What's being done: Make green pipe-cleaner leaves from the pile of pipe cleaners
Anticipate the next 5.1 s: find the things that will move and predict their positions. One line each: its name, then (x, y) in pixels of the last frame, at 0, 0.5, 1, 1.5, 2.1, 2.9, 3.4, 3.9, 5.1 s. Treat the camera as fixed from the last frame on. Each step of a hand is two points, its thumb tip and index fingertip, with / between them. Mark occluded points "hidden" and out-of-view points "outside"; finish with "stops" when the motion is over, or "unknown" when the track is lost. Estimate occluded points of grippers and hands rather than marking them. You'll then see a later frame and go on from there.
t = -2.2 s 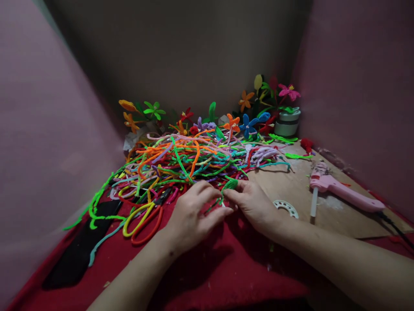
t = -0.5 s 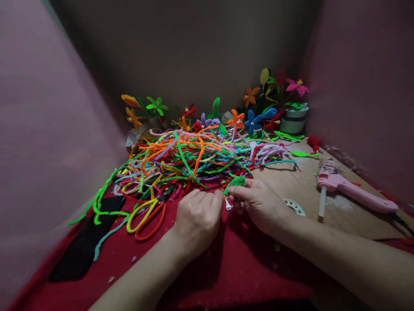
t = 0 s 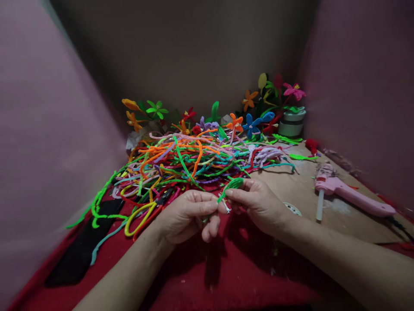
green pipe-cleaner leaf: (233, 185) (234, 185) (235, 188) (262, 172) (270, 173) stops
long green pipe cleaner: (96, 203) (96, 203) (96, 203) (96, 203) (96, 203) (90, 202) (151, 174) (208, 207) (189, 218)
left hand: (219, 204)/(225, 216) (218, 201)/(217, 208) (224, 203)/(221, 212) (254, 179)/(249, 184) (232, 172)/(233, 176) (167, 184)/(173, 186) (165, 177)/(168, 178) (201, 200)/(212, 204) (145, 164)/(134, 169)
right hand: (226, 193)/(231, 200) (228, 192)/(233, 198) (229, 189)/(226, 193) (213, 272)/(205, 263) (210, 269)/(207, 269) (215, 257)/(205, 263) (213, 242)/(206, 248) (214, 219)/(204, 207) (234, 246)/(227, 288)

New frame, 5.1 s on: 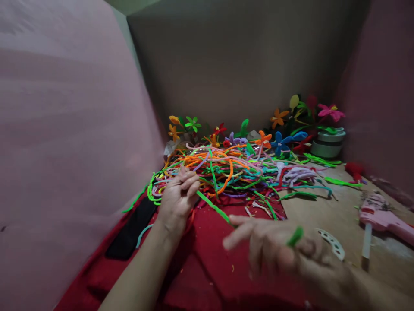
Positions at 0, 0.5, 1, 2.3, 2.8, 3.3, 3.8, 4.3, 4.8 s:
long green pipe cleaner: (230, 221) (222, 247) (287, 202) (293, 191) (293, 192) (292, 191) (299, 190) (276, 219) (252, 203)
left hand: (188, 170)/(182, 173) (200, 171)/(194, 180) (240, 188)/(240, 193) (263, 187)/(258, 187) (264, 190)/(259, 189) (268, 196)/(263, 195) (249, 179)/(244, 181) (247, 184)/(247, 180) (242, 178)/(244, 182)
right hand: (282, 247)/(271, 284) outside (340, 191)/(334, 206) (324, 190)/(323, 201) (324, 199)/(314, 203) (327, 212)/(311, 212) (337, 190)/(325, 190) (272, 180)/(267, 192) (253, 196)/(256, 210)

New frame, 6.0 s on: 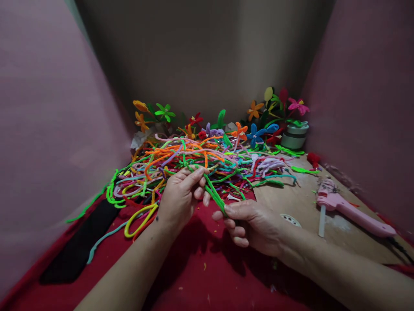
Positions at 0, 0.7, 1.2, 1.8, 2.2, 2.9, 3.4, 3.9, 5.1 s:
long green pipe cleaner: (214, 194) (216, 185) (217, 184) (221, 190) (223, 195) (226, 193) (229, 192) (232, 200) (234, 201)
left hand: (206, 170)/(208, 173) (225, 186)/(227, 188) (227, 186)/(228, 190) (228, 190)/(228, 192) (228, 190)/(223, 197) (230, 189)/(223, 199) (228, 195)/(237, 194) (224, 205)/(227, 204) (231, 211)/(227, 219)
right hand: (224, 211)/(218, 218) (232, 195)/(225, 208) (228, 204)/(223, 208) (227, 206)/(228, 216) (228, 204)/(224, 213) (228, 203)/(225, 208) (232, 200)/(232, 206) (233, 206)/(233, 211) (237, 218)/(235, 229)

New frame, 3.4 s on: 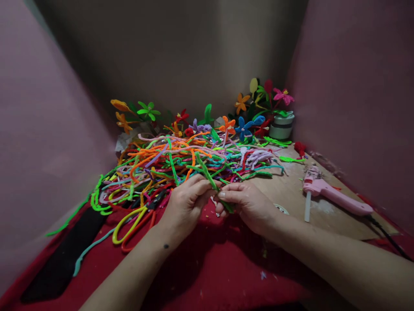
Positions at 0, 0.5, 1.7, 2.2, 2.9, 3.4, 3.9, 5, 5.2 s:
long green pipe cleaner: (215, 188) (218, 197) (219, 197) (216, 193) (219, 197) (216, 202) stops
left hand: (214, 191)/(224, 189) (209, 202)/(214, 200) (216, 207)/(213, 216) (213, 193)/(211, 199) (208, 202)/(213, 210) (204, 199)/(203, 211) (205, 199)/(204, 210) (218, 196)/(215, 201) (214, 194)/(211, 202)
right hand: (219, 196)/(220, 202) (220, 202)/(220, 207) (222, 213)/(221, 225) (220, 202)/(222, 210) (222, 205)/(225, 218) (221, 204)/(225, 216) (218, 215)/(223, 231) (215, 210)/(221, 219) (213, 210)/(214, 217)

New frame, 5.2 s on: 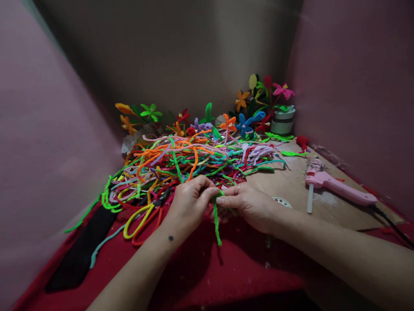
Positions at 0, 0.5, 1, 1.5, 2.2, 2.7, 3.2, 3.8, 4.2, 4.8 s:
long green pipe cleaner: (219, 199) (221, 203) (223, 195) (234, 185) (226, 189) stops
left hand: (217, 189)/(215, 196) (216, 192)/(218, 197) (216, 190)/(220, 189) (228, 206)/(242, 204) (223, 204)/(228, 204) (223, 205)/(226, 207) (228, 211)/(229, 212) (227, 208)/(230, 207) (225, 198)/(217, 192) (227, 200)/(219, 205)
right hand: (216, 203)/(217, 210) (218, 210)/(222, 220) (219, 204)/(220, 209) (229, 190)/(228, 188) (228, 199)/(234, 202) (228, 201)/(236, 206) (226, 204)/(231, 209) (219, 195)/(226, 202) (223, 193)/(225, 201) (225, 198)/(230, 206)

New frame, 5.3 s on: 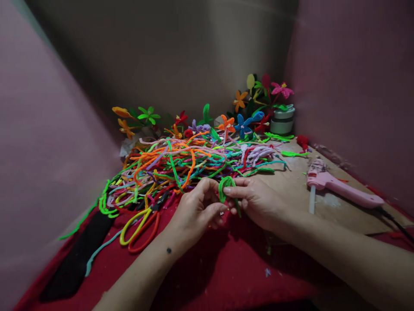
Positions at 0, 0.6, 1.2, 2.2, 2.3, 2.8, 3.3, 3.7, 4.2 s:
long green pipe cleaner: (227, 187) (228, 188) (227, 188) (216, 175) (217, 176) (218, 181) (216, 185) (217, 185) (217, 181)
left hand: (227, 206)/(222, 197) (229, 203)/(225, 205) (226, 196)/(223, 200) (215, 190)/(213, 191) (218, 191)/(214, 193) (222, 197)/(220, 197) (220, 199)/(217, 198) (222, 198)/(219, 197) (221, 193)/(221, 188)
right hand: (223, 193)/(229, 194) (223, 192)/(228, 194) (227, 183)/(228, 194) (224, 190)/(224, 192) (226, 188)/(226, 186) (226, 191)/(228, 194) (227, 196)/(228, 203) (227, 194)/(227, 200) (224, 191)/(223, 197)

